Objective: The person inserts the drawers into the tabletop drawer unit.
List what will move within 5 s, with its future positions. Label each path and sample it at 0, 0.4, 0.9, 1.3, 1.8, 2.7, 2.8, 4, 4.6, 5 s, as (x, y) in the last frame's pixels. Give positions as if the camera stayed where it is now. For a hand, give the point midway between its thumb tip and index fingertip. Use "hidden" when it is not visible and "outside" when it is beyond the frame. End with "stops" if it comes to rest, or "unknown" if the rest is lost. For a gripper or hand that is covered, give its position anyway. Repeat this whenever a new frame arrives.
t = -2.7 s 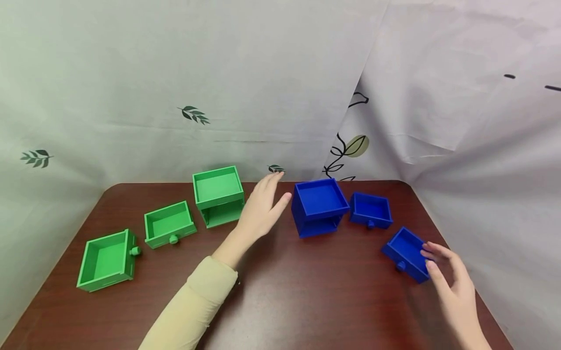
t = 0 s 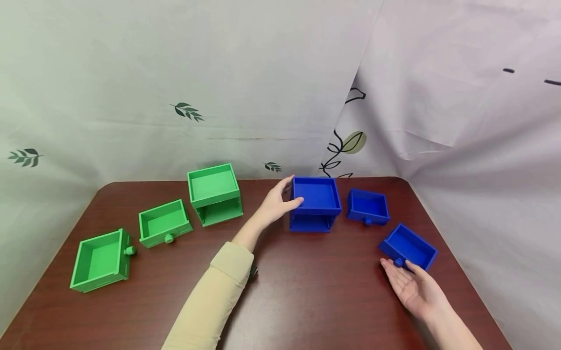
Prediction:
blue drawer with knob: (408, 249) (409, 249) (409, 248) (408, 245) (401, 242) (378, 241) (375, 241) (334, 238) (323, 236) (318, 234)
right hand: (399, 262) (399, 260) (403, 259) (404, 259) (396, 259) (375, 261) (370, 262) (332, 262) (320, 257) (314, 255)

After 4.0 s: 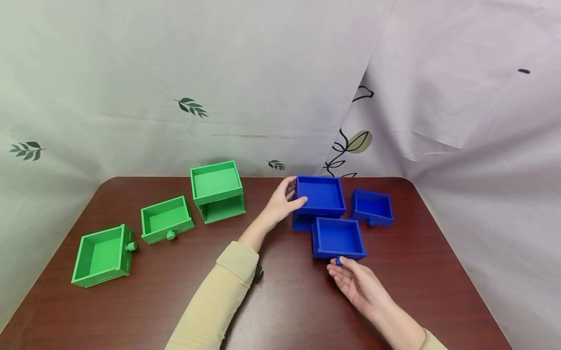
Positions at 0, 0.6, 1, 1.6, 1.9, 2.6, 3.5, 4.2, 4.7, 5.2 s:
blue drawer with knob: (338, 239) (327, 236) (322, 234) (319, 233) (321, 230) (320, 224) (319, 217) stops
right hand: (336, 263) (323, 258) (318, 255) (315, 255) (316, 251) (315, 237) (315, 221) (327, 227) (348, 228) (363, 228)

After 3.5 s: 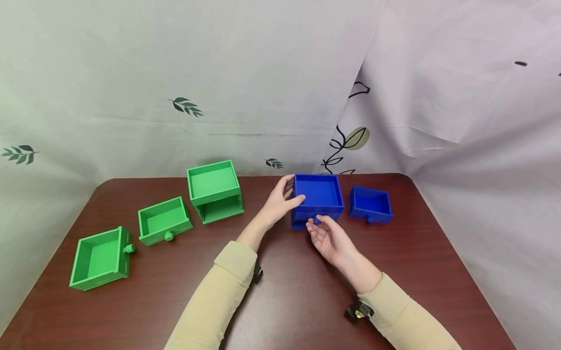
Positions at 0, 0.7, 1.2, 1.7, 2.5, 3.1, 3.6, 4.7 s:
right hand: (313, 219) (325, 225) (346, 226) (362, 225) (371, 223) (370, 218) (369, 215) (375, 221)

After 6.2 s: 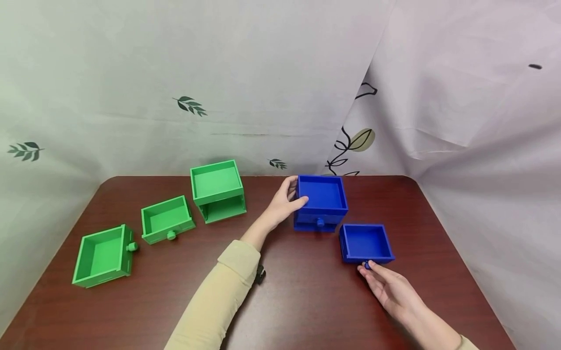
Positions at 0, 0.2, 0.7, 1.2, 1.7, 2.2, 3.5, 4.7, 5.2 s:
blue drawer with knob: (366, 244) (363, 246) (355, 249) (338, 249) (323, 246) (319, 242) (318, 236) (317, 231) (317, 228)
right hand: (367, 266) (364, 270) (353, 273) (336, 274) (322, 270) (317, 265) (315, 256) (314, 245) (313, 238)

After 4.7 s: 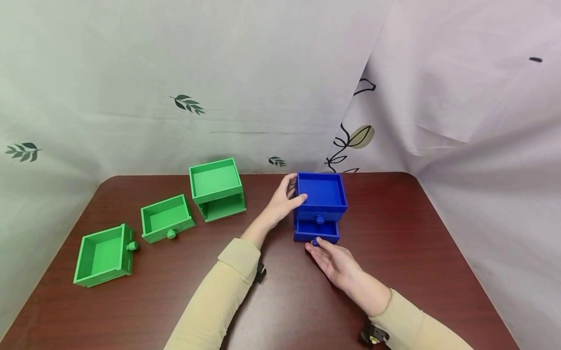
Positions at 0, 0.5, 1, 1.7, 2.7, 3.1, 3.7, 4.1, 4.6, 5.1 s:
left hand: (298, 185) (298, 185) (299, 185) (299, 185) (300, 185) (296, 180) (276, 180) (254, 190) (227, 207) (195, 218)
right hand: (313, 243) (313, 236) (313, 228) (313, 229) (324, 242) (327, 237) (321, 226) (313, 219) (309, 189) (293, 173)

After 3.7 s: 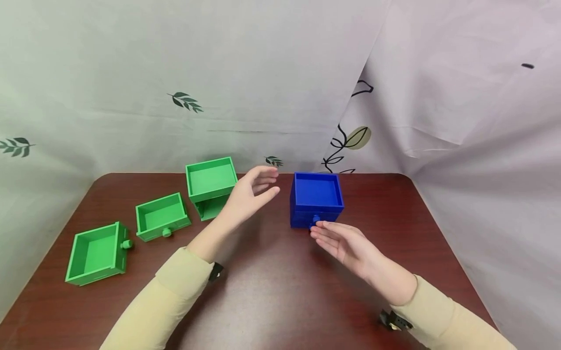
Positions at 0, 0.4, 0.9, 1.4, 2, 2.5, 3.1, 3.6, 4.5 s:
left hand: (273, 180) (252, 189) (225, 206) (192, 217) (166, 237) (154, 245) (149, 241) (155, 237) (159, 233)
right hand: (318, 226) (310, 219) (306, 189) (291, 172) (268, 161) (244, 164) (232, 162) (227, 161) (221, 164)

